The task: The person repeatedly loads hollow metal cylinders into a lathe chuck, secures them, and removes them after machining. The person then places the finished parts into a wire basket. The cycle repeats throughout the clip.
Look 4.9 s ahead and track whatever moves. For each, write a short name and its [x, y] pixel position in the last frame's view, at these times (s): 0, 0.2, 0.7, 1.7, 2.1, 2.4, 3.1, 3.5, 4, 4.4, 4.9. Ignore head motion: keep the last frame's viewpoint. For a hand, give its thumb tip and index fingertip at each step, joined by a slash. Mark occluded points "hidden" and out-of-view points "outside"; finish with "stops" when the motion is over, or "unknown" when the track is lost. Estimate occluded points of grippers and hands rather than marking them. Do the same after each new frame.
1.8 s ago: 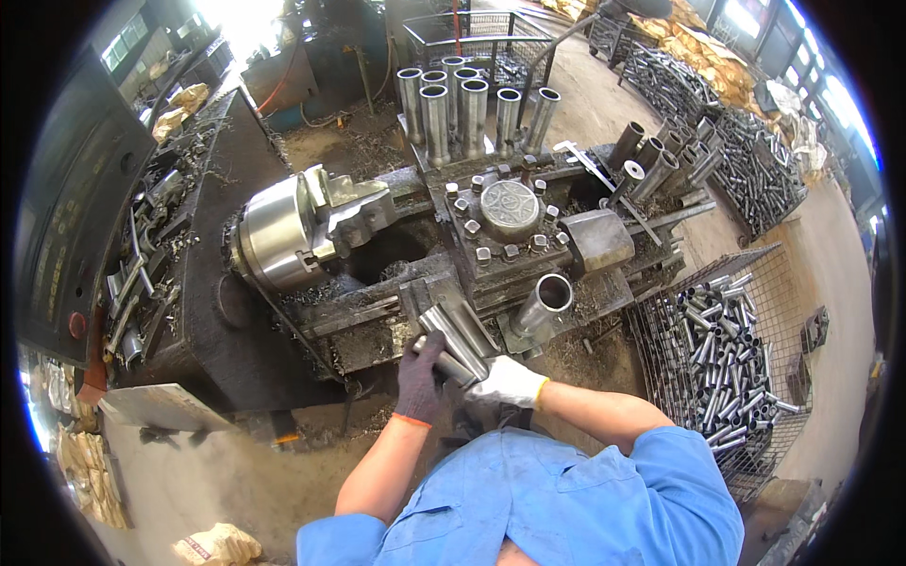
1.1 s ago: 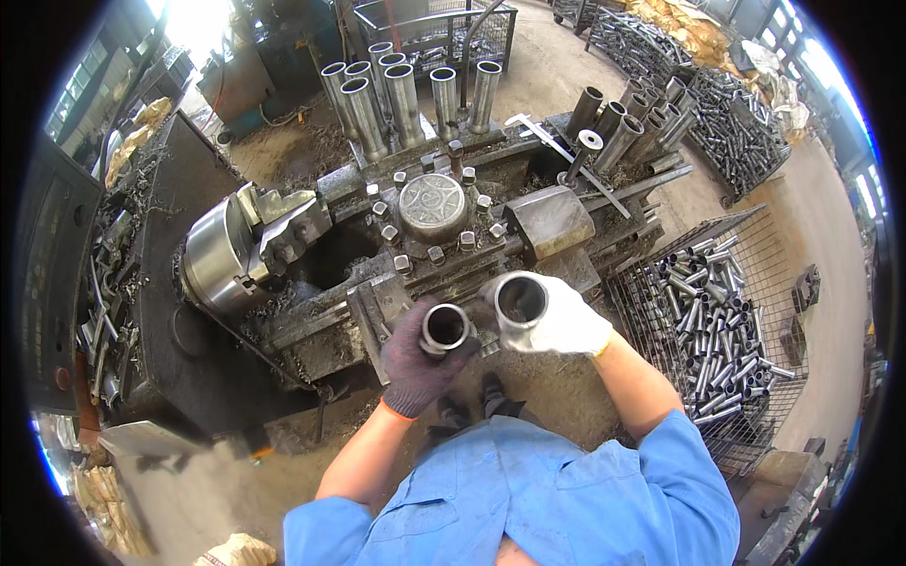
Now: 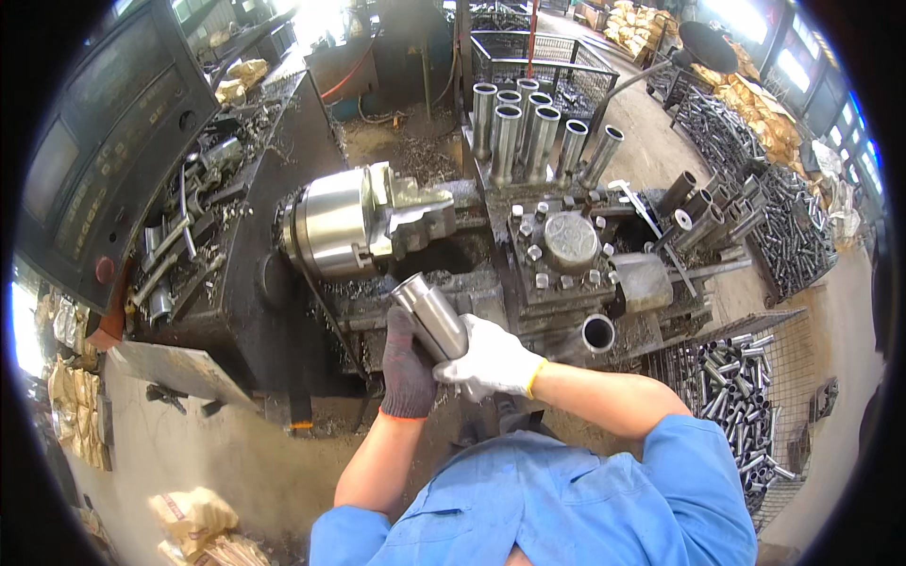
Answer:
flared steel tube: [583, 338] [583, 338] [583, 338] [583, 338] [583, 338] [583, 338] [583, 338] [583, 338] [518, 414] outside outside
flared steel tube: [430, 318] [433, 288] [411, 300] [468, 221] [463, 222] [446, 215] [463, 208] [463, 208] [463, 208] hidden hidden
steel half sleeve: [419, 334] [408, 297] [385, 292] [439, 229] hidden hidden hidden hidden hidden hidden hidden
steel half sleeve: [442, 324] [453, 242] [459, 275] [437, 212] hidden hidden hidden hidden hidden hidden hidden
left hand: [384, 311]/[419, 292] [360, 229]/[436, 210] [335, 247]/[399, 208] [343, 416]/[346, 412] [285, 447]/[306, 446] [282, 443]/[300, 448] [155, 227]/[125, 214] [379, 380]/[357, 354] [473, 527]/[456, 518] outside outside
right hand: [437, 378]/[456, 343] [450, 304]/[449, 299] [461, 323]/[455, 289] [500, 234]/[487, 209] [489, 234]/[485, 216] [463, 221]/[441, 185] [661, 305]/[660, 287] [637, 347]/[633, 332] [501, 415]/[493, 378] outside outside

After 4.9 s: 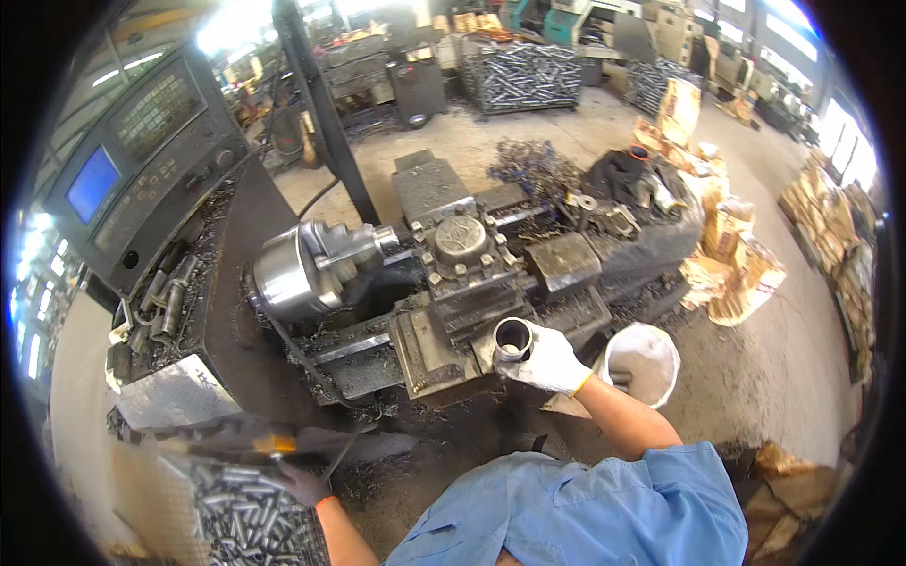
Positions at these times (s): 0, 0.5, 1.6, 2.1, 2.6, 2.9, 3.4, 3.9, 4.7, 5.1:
flared steel tube: [511, 342] [504, 321] stops
flared steel tube: [379, 239] [379, 239] [379, 239] [379, 239] [383, 238] [391, 238] [442, 73] [337, 267] [408, 360] [615, 376]
steel half sleeve: hidden hidden hidden hidden hidden hidden [435, 99] [357, 296] [417, 381] [390, 395]
steel half sleeve: hidden hidden hidden hidden hidden hidden [459, 98] [384, 293] [433, 377] [438, 359]
left hand: [282, 464]/[270, 464] [403, 424]/[400, 419] [313, 268]/[296, 236] [310, 264]/[296, 233] [312, 264]/[297, 234] [310, 264]/[296, 233] [314, 257]/[295, 225] [388, 411]/[383, 393] [411, 353]/[414, 343] [357, 368]/[388, 363]
right hand: [500, 369]/[504, 335] [517, 243]/[509, 229] [477, 176]/[483, 175] [473, 223]/[472, 223] [405, 260]/[415, 254] [427, 257]/[427, 243] [434, 126]/[438, 104] [347, 325]/[364, 284] [433, 406]/[450, 410] [641, 407]/[653, 385]

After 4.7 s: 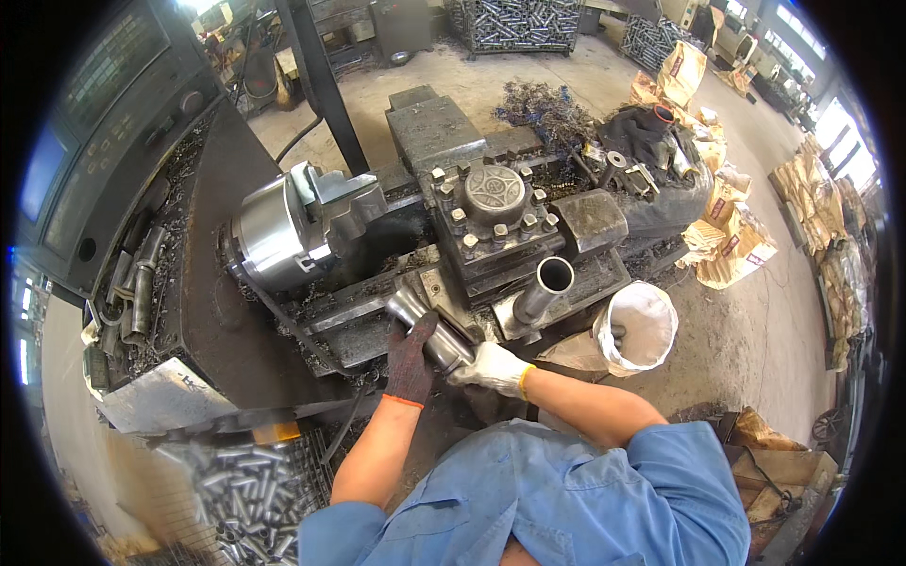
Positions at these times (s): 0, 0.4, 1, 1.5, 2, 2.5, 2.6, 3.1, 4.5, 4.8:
flared steel tube: [542, 291] [542, 291] [406, 378] [384, 304] [416, 165] [390, 197] [391, 198] [380, 186] hidden hidden
flared steel tube: [429, 333] [630, 341] hidden hidden hidden hidden hidden hidden hidden hidden
steel half sleeve: [430, 350] [401, 367] [397, 376] [372, 302] [421, 174] hidden hidden hidden hidden hidden
steel half sleeve: [449, 344] [454, 324] [456, 314] [387, 286] [413, 160] hidden hidden hidden hidden hidden
left hand: [425, 320]/[424, 305] [361, 338]/[396, 331] [372, 337]/[411, 337] [318, 292]/[349, 267] [368, 328]/[354, 317] [287, 465]/[309, 458] [278, 465]/[301, 464] [286, 453]/[290, 443] outside [711, 516]/[720, 510]
right hand: [452, 378]/[466, 378] [651, 372]/[661, 350] [453, 350]/[460, 310] [378, 332]/[391, 294] [443, 166]/[429, 149] [415, 212]/[408, 190] [424, 209]/[423, 191] [406, 196]/[375, 162] [442, 536]/[430, 533] outside

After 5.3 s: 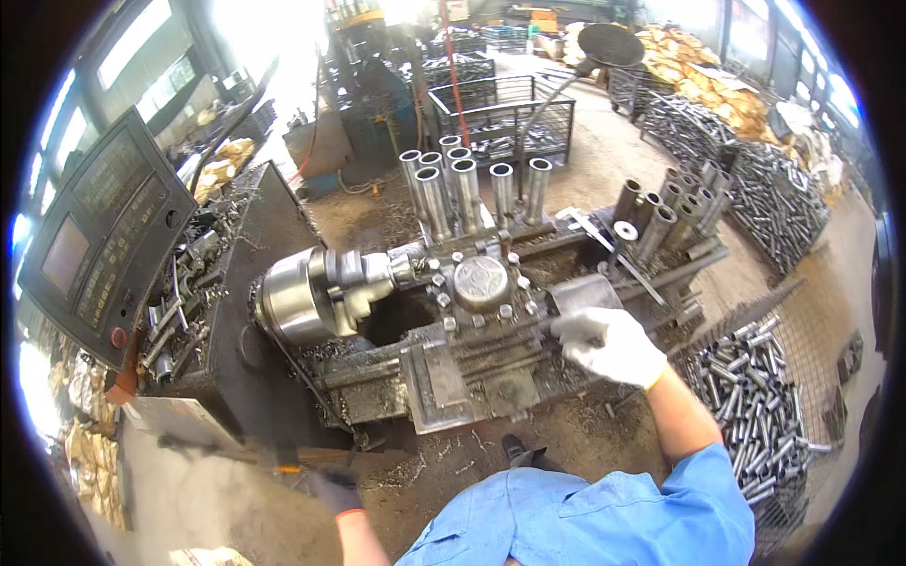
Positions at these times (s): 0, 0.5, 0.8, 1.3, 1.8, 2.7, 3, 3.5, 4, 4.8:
flared steel tube: [403, 265] [403, 265] [403, 265] [403, 265] [400, 268] [395, 274] [407, 272] [429, 217] [409, 412] [519, 375]
flared steel tube: [467, 194] [467, 194] [467, 194] [467, 194] [386, 211] [339, 327] [375, 335] [431, 344] [436, 348] [431, 334]
steel half sleeve: hidden hidden hidden hidden hidden hidden hidden [445, 230] [417, 424] [443, 391]
steel half sleeve: hidden hidden hidden hidden hidden hidden hidden [439, 212] [429, 412] hidden
left hand: [309, 466]/[327, 465] [386, 439]/[388, 438] [352, 370]/[311, 348] [329, 313]/[304, 258] [399, 242]/[363, 206] [367, 309]/[340, 300] [408, 338]/[392, 325] [442, 360]/[417, 338] [406, 399]/[408, 391] [445, 348]/[408, 317]
right hand: [567, 351]/[557, 328] [420, 291]/[416, 281] [465, 261]/[451, 249] [489, 189]/[488, 178] [397, 216]/[388, 204] [415, 292]/[407, 284] [420, 293]/[426, 289] [472, 233]/[465, 197] [433, 432]/[453, 438] [521, 410]/[531, 386]

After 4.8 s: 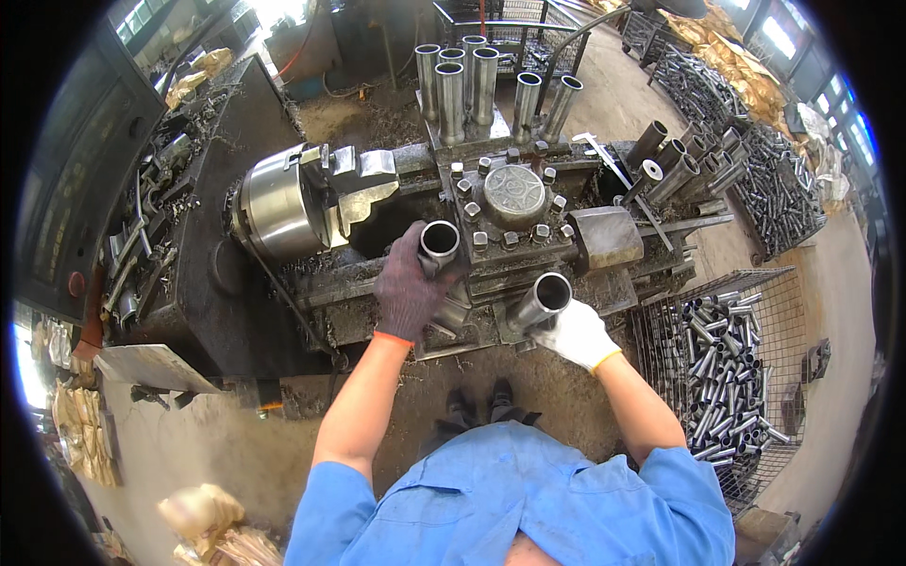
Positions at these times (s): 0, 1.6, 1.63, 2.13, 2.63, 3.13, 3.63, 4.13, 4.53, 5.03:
flared steel tube: [539, 303] [538, 306] [538, 306] [538, 306] [538, 306] [538, 306] [538, 306] [538, 306] [538, 306] [435, 471]
flared steel tube: [439, 248] [422, 166] [415, 170] [406, 182] [396, 176] [399, 172] [407, 168] [407, 168] [407, 168] hidden
steel half sleeve: [449, 314] [425, 178] [418, 181] [404, 192] hidden hidden hidden hidden hidden hidden
steel half sleeve: hidden [421, 160] [415, 164] [406, 176] hidden hidden hidden hidden hidden hidden
left hand: [454, 265]/[414, 226] [363, 328]/[359, 314] [355, 344]/[353, 333] [305, 390]/[306, 387] [316, 374]/[322, 370] [257, 428]/[277, 434] [232, 417]/[223, 417] [114, 233]/[87, 221] [419, 407]/[407, 398] [455, 536]/[445, 533]
right hand: [531, 340]/[540, 314] [458, 167]/[441, 145] [452, 180]/[434, 156] [439, 203]/[430, 179] [424, 200]/[425, 182] [417, 190]/[395, 155] [550, 164]/[539, 135] [616, 274]/[614, 245] [574, 314]/[569, 273] [438, 457]/[436, 444]

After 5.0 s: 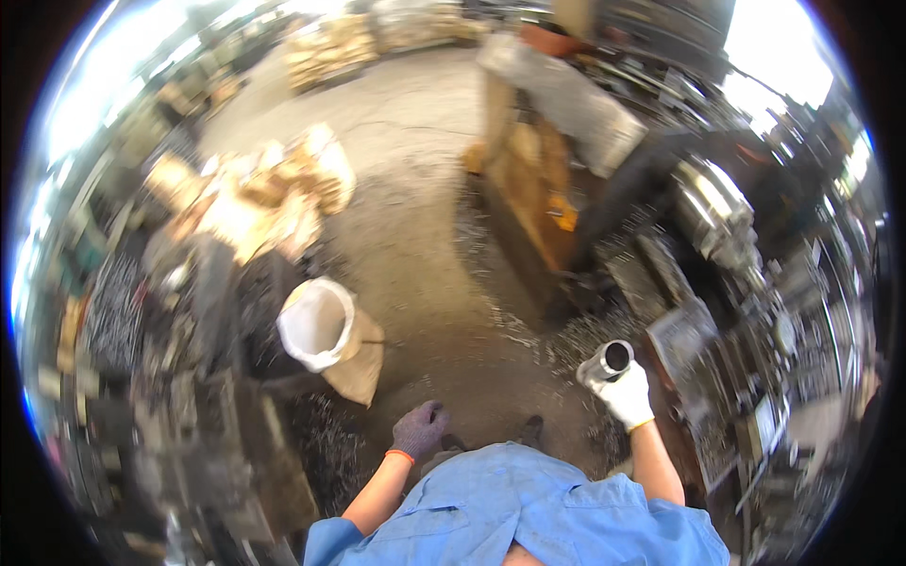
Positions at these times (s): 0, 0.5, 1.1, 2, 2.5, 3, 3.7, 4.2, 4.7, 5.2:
flared steel tube: hidden [175, 524] [175, 524] [175, 524] [172, 518] [148, 505] [240, 529] [216, 387] hidden hidden
flared steel tube: [607, 362] [285, 459] [200, 468] [200, 468] [200, 468] [200, 468] [200, 468] [200, 468] [260, 562] [180, 565]
steel half sleeve: hidden hidden hidden hidden hidden [158, 488] [275, 525] [283, 549] [284, 562] [207, 562]
steel half sleeve: hidden hidden hidden hidden hidden [156, 482] [211, 506] [262, 520] [255, 518] [200, 549]
left hand: [445, 416]/[437, 406] outside outside outside outside [187, 565]/outside [257, 530]/[257, 521] [262, 559]/[261, 538] [264, 556]/[273, 546] outside
right hand: [588, 369]/[595, 365] [318, 465]/[301, 449] [212, 448]/[210, 447] [143, 443]/[143, 434] [191, 507]/[198, 506] [154, 472]/[141, 471] [291, 514]/[289, 504] [259, 392]/[243, 373] [269, 519]/[258, 512] [214, 559]/[198, 547]

